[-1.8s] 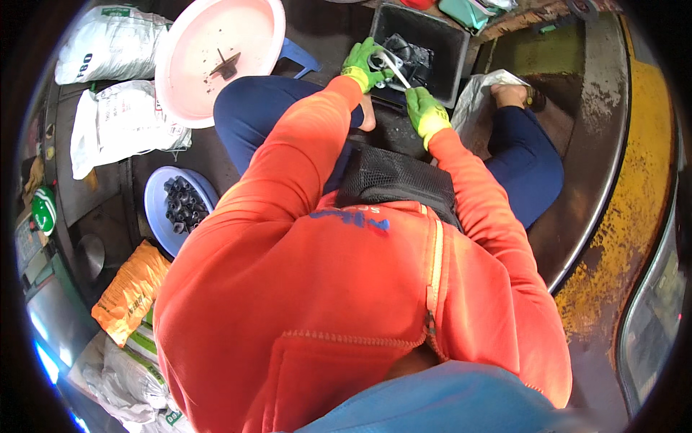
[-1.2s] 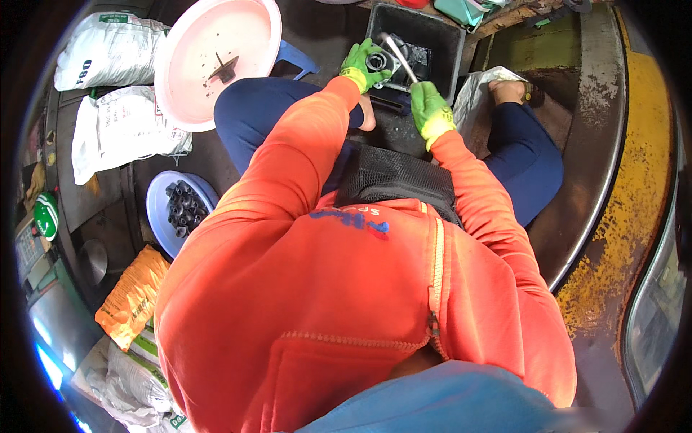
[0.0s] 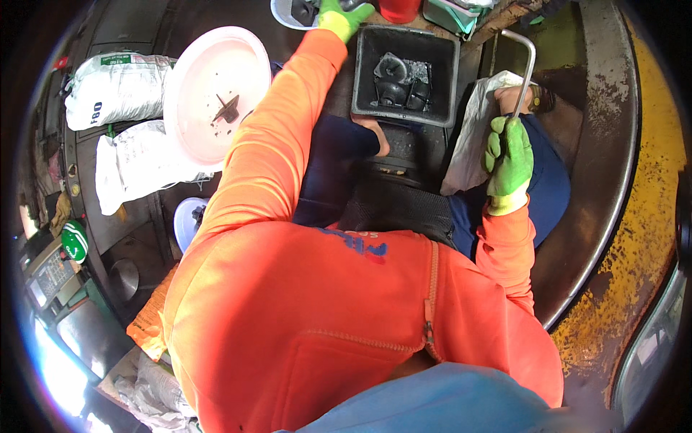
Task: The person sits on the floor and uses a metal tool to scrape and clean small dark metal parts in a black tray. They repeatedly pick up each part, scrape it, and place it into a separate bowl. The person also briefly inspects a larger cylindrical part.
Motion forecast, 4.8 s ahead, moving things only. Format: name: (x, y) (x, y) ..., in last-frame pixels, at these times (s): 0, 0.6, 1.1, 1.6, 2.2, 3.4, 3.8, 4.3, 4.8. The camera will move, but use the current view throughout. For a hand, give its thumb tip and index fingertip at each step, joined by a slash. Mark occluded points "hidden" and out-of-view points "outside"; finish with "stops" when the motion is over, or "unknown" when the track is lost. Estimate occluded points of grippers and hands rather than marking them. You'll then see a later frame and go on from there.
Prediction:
bent metal rod: (530, 67) (493, 65) (385, 95) (424, 65) (426, 66) (390, 75) (389, 93) (390, 81) (388, 89)
black flanged funnel-shaped part: (391, 71) (397, 70) (365, 91) (381, 82) (373, 68) (368, 89) stops
left hand: (368, 7)/outside (399, 82)/(395, 82) (351, 84)/(353, 85) (394, 88)/(385, 71) (390, 74)/(378, 59) (381, 94)/(367, 73) (381, 94)/(370, 74) (383, 96)/(370, 73) (386, 100)/(374, 76)
right hand: (512, 122)/(493, 125) (490, 115)/(474, 123) (404, 121)/(410, 124) (430, 107)/(432, 107) (433, 107)/(428, 114) (404, 117)/(407, 114) (403, 114)/(406, 115) (404, 118)/(408, 116) (408, 121)/(414, 123)

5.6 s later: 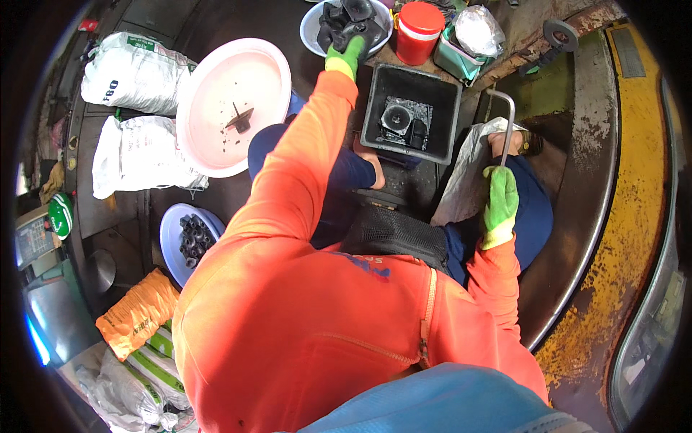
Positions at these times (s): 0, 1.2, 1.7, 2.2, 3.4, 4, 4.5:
bent metal rod: (510, 121) (392, 134) (390, 148) (375, 136) (413, 104) (557, 83) (220, 104)
black flanged funnel-shaped part: hidden hidden hidden hidden hidden (611, 83) (239, 86)
left hand: (362, 42)/(349, 36) (385, 97)/(397, 100) (398, 109)/(403, 117) (385, 107)/(394, 117) (423, 65)/(434, 76) (582, 132)/(603, 112) (237, 94)/(239, 93)
right hand: (494, 170)/(487, 173) outside unknown

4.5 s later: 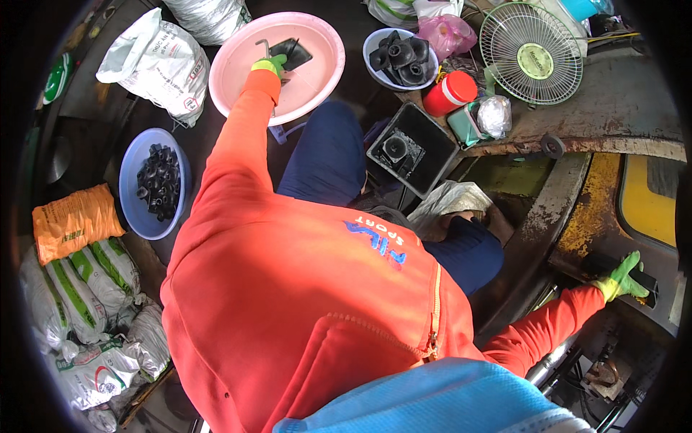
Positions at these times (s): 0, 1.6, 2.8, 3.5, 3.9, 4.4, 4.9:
bent metal rod: (267, 60) (370, 176) (355, 170) stops
black flanged funnel-shaped part: (290, 54) hidden (313, 65) stops
yellow sliding machine door with window: (643, 216) (579, 342) (594, 351) stops
left hand: (286, 60)/(286, 60) (381, 151)/(380, 155) (367, 146)/(370, 150) (370, 149)/(368, 153) (367, 147)/(367, 150) (366, 145)/(367, 148) (364, 158)/(363, 157)
right hand: (635, 252)/(644, 275) (550, 357)/(561, 378) (530, 378)/(541, 393) stops

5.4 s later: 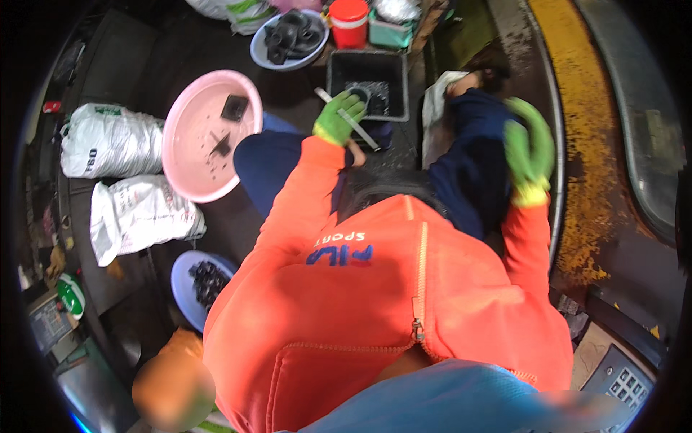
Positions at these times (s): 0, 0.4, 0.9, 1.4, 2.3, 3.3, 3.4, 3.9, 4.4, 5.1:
bent metal rod: (348, 119) (377, 93) (412, 73) (412, 76) (359, 108) (359, 111) (354, 109) (356, 118) (361, 109) (363, 82)
black flanged funnel-shaped part: (358, 97) (358, 97) (352, 105) (380, 92) (340, 110) (341, 111) (341, 107) (342, 108) (342, 108) (334, 107)
left hand: (348, 117)/(357, 105) (348, 95)/(353, 92) (368, 116)/(359, 115) (384, 106)/(375, 108) (349, 118)/(335, 97) (350, 121)/(337, 101) (351, 118)/(338, 99) (350, 117)/(337, 98) (351, 117)/(336, 97) (346, 111)/(328, 97)
right hand: (508, 131)/(514, 108) (393, 113)/(387, 116) (419, 102)/(409, 103) (397, 92)/(398, 91) (377, 124)/(378, 125) (374, 126)/(378, 125) (372, 124)/(375, 123) (373, 129)/(378, 130) (379, 125)/(384, 125) (387, 109)/(390, 110)

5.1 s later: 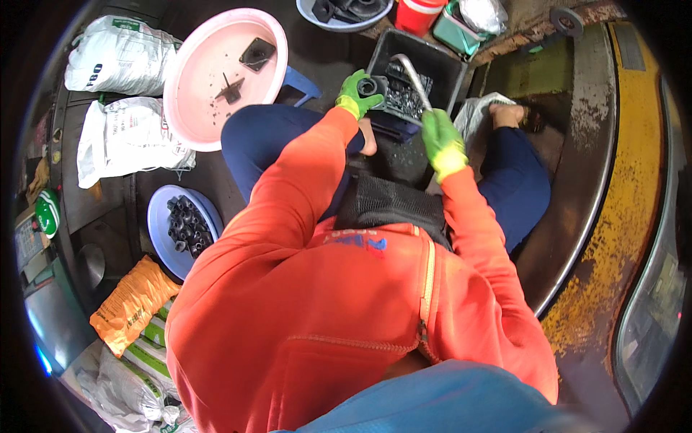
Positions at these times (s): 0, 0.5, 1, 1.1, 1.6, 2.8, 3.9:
bent metal rod: (414, 78) (507, 85) (471, 81) (470, 81) (390, 105) (388, 102) (441, 69)
black flanged funnel-shaped part: (370, 88) (343, 7) (359, 6) (359, 6) hidden hidden hidden
black flanged funnel-shaped part: (398, 78) (398, 78) (395, 75) (392, 73) (370, 91) (376, 90) (352, 47)
left hand: (380, 96)/(366, 73) (363, 20)/(335, 18) (395, 85)/(394, 83) (397, 80)/(394, 78) (351, 101)/(351, 92) (381, 105)/(373, 78) (369, 51)/(353, 37)
right hand: (428, 118)/(430, 119) (495, 129)/(479, 125) (467, 124)/(455, 125) (466, 123)/(454, 124) (408, 127)/(409, 126) (401, 121)/(405, 125) (444, 113)/(443, 112)

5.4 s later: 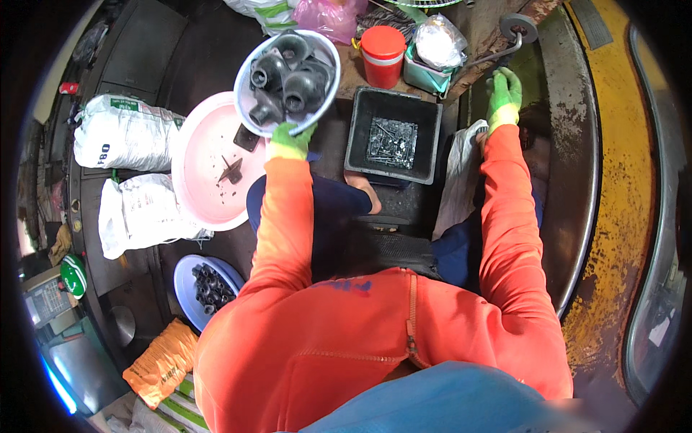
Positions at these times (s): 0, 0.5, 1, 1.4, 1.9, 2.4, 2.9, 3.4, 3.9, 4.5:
black flanged funnel-shaped part: (266, 109) (355, 133) (359, 127) (360, 129) (360, 135) (390, 140) (438, 152) (436, 148) (458, 190) (448, 231)
pale blue basin of funnel-shaped parts: (287, 83) (389, 132) stops
small dark-handled knife: (495, 76) (511, 74) (527, 165) (570, 236) (596, 217) (551, 133) (502, 201) hidden hidden hidden
left hand: (313, 125)/(303, 132) (369, 181)/(362, 171) (368, 157)/(364, 154) (393, 172)/(378, 144) (338, 139)/(355, 122) (381, 162)/(378, 129) (471, 199)/(467, 134) (471, 182)/(460, 128) (485, 231)/(493, 186) (440, 282)/(479, 256)
right hand: (496, 71)/(503, 67) (503, 76)/(507, 76) (525, 164)/(516, 146) (562, 235)/(555, 213) (582, 213)/(573, 197) (532, 136)/(545, 131) (503, 155)/(470, 155) (458, 188)/(463, 148) (434, 202)/(450, 162) (427, 244)/(423, 193)

